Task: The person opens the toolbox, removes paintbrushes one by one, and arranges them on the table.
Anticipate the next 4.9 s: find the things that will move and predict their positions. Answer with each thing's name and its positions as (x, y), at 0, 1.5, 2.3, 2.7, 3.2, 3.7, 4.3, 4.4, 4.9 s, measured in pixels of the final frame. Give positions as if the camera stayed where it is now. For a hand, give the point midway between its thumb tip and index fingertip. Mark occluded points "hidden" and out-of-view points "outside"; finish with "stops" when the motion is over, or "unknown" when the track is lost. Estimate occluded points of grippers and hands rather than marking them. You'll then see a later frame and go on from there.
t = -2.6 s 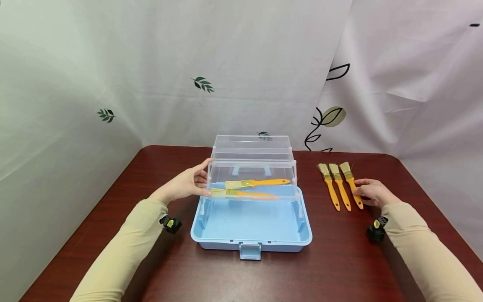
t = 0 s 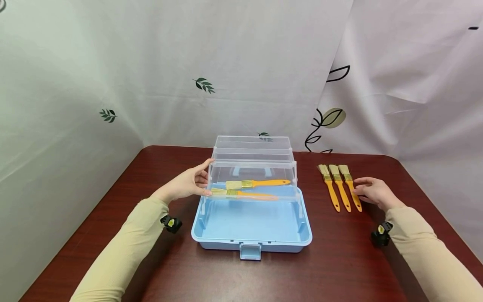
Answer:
right hand: (354, 187) (319, 188) (300, 172) (287, 163) (276, 163) (268, 168) (257, 177) (256, 180) (253, 187)

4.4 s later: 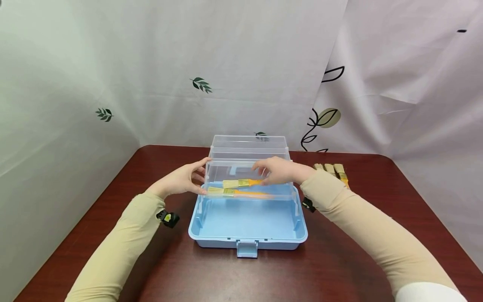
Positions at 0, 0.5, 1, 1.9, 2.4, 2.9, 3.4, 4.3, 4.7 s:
orange-handled paintbrush: (254, 182) (255, 182) (254, 182) (254, 182) (254, 184) (254, 187) (255, 186) (253, 174) (256, 167)
right hand: (253, 179) (249, 185) (250, 184) (249, 184) (249, 185) (250, 188) (251, 188) (248, 176) (252, 168)

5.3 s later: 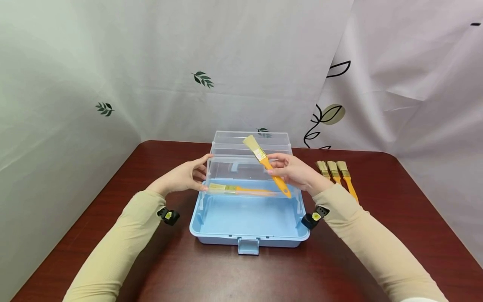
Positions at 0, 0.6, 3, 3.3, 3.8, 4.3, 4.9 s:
orange-handled paintbrush: (268, 165) (285, 170) (359, 181) (365, 181) (366, 181) (363, 183) (361, 183)
right hand: (263, 166) (281, 171) (357, 178) (362, 179) (366, 181) (364, 182) (362, 183)

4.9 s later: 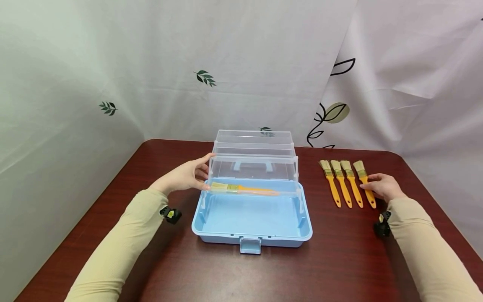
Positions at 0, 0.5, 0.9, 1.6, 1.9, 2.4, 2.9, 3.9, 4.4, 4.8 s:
right hand: (366, 183) (365, 184) (366, 185) (367, 184) (366, 183) (362, 179) (351, 179) (324, 177) (305, 166) (282, 167)

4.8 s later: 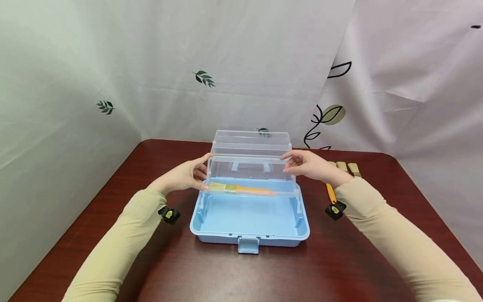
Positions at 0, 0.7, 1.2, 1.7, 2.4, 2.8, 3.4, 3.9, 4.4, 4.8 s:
orange-handled paintbrush: (242, 190) (242, 190) (242, 190) (242, 189) (243, 187) (244, 186) (244, 186) (243, 185) (244, 179) (248, 172)
right hand: (280, 167) (255, 178) (249, 186) (247, 187) (246, 189) (248, 189) (247, 189) (246, 188) (246, 184) (250, 177)

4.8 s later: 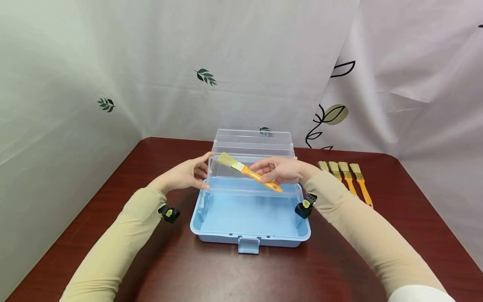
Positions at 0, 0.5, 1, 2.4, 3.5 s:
orange-handled paintbrush: (249, 172) (258, 168) (270, 170) (316, 180) (368, 180)
right hand: (251, 177) (259, 173) (270, 175) (318, 185) (365, 181)

